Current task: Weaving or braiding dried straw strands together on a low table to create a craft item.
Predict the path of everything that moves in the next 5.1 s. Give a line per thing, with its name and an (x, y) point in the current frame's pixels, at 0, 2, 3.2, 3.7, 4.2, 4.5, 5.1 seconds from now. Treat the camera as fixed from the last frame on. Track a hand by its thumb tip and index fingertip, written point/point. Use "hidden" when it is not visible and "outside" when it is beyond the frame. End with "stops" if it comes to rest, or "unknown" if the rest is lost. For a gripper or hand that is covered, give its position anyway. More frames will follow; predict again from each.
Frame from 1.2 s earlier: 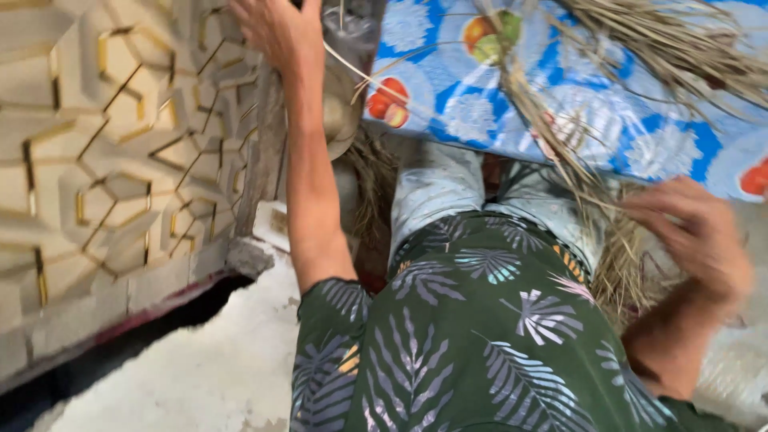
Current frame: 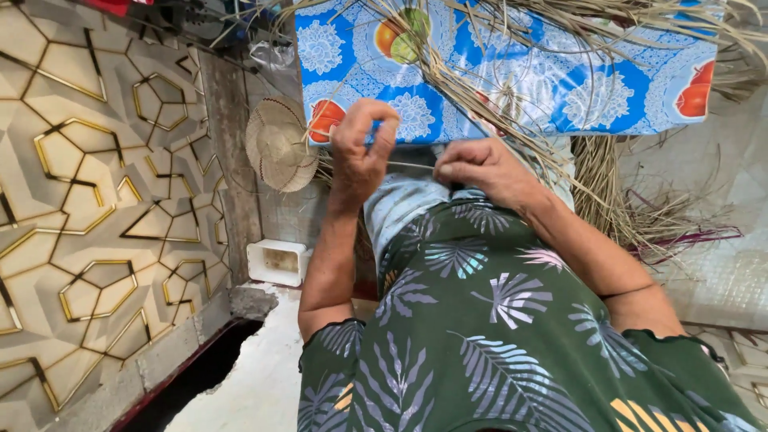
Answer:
single long straw strand: (412, 164) (413, 160) (313, 168) (465, 133) (443, 133) (439, 131) (421, 120)
left hand: (402, 130)/(403, 135) (434, 181)/(437, 178) (112, 272)/(133, 284) (405, 142)/(414, 140) (432, 154)/(446, 157) (434, 147)/(436, 147) (335, 131)/(334, 134)
right hand: (446, 168)/(440, 173) (450, 146)/(419, 139) (540, 62)/(525, 73) (477, 107)/(477, 107) (454, 103)/(459, 103) (440, 130)/(446, 132) (546, 109)/(535, 115)

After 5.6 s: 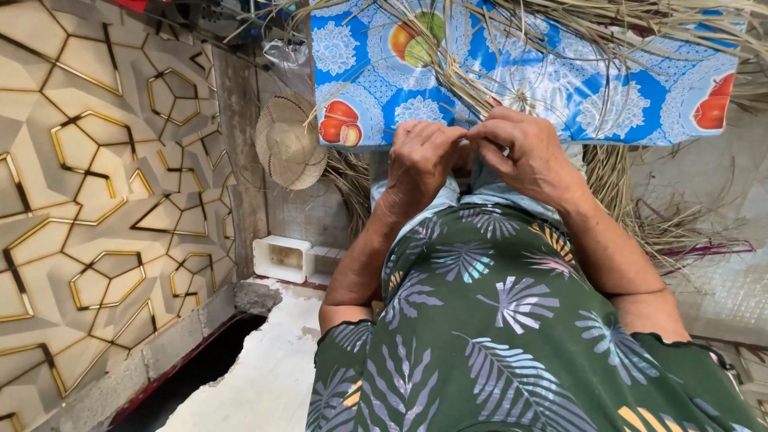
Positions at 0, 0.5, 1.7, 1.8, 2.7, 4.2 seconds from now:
partly braided straw bundle: (458, 82) (458, 82) (441, 92) (440, 92) (430, 80) (433, 82)
single long straw strand: (468, 132) (497, 100) (451, 77) (451, 77) hidden hidden
left hand: (464, 143)/(468, 132) (428, 137)/(420, 140) (429, 96)/(426, 90) (428, 96)/(426, 93) (427, 89)/(429, 88) (432, 87)/(433, 86)
right hand: (476, 141)/(471, 143) (606, 46)/(602, 53) (442, 135)/(447, 114) (445, 135)/(447, 115) (433, 92)/(435, 98) (440, 86)/(431, 91)

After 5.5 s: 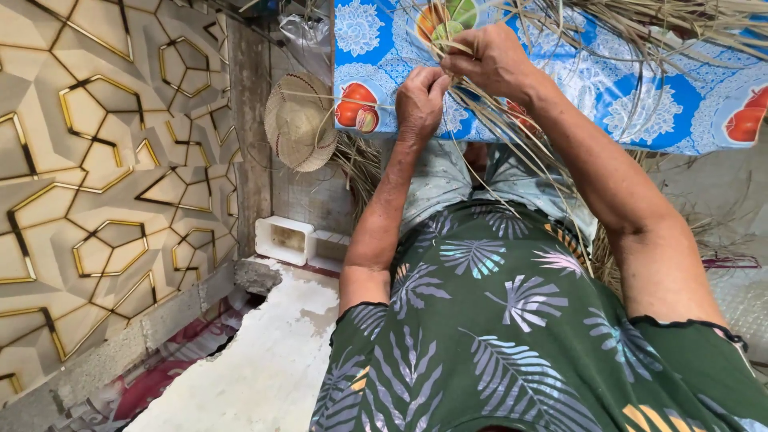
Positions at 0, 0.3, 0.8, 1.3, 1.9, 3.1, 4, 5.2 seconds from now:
right hand: (444, 63)/(452, 73) (450, 84)/(448, 84) (459, 80)/(472, 92) (462, 92)/(459, 99) (437, 69)/(438, 67) (462, 82)/(461, 83) (465, 91)/(466, 92) (446, 69)/(451, 67)

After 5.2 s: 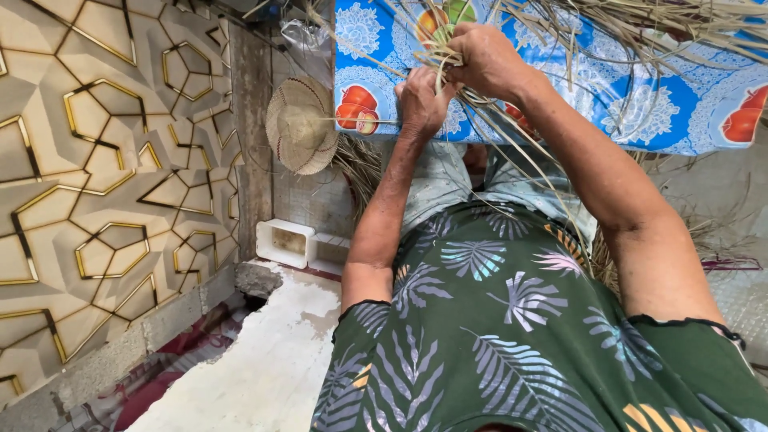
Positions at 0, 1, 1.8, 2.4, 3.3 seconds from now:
partly braided straw bundle: (449, 67) (462, 69) (462, 74) (458, 91) (461, 86)
left hand: (461, 78)/(450, 72) (454, 66)/(443, 90) (462, 75)/(452, 84) (378, 10)/(380, 27) (454, 74)/(445, 70)
right hand: (445, 71)/(449, 69) (476, 98)/(475, 104) (452, 115)/(467, 72) (478, 119)/(471, 105) (472, 100)/(471, 98)

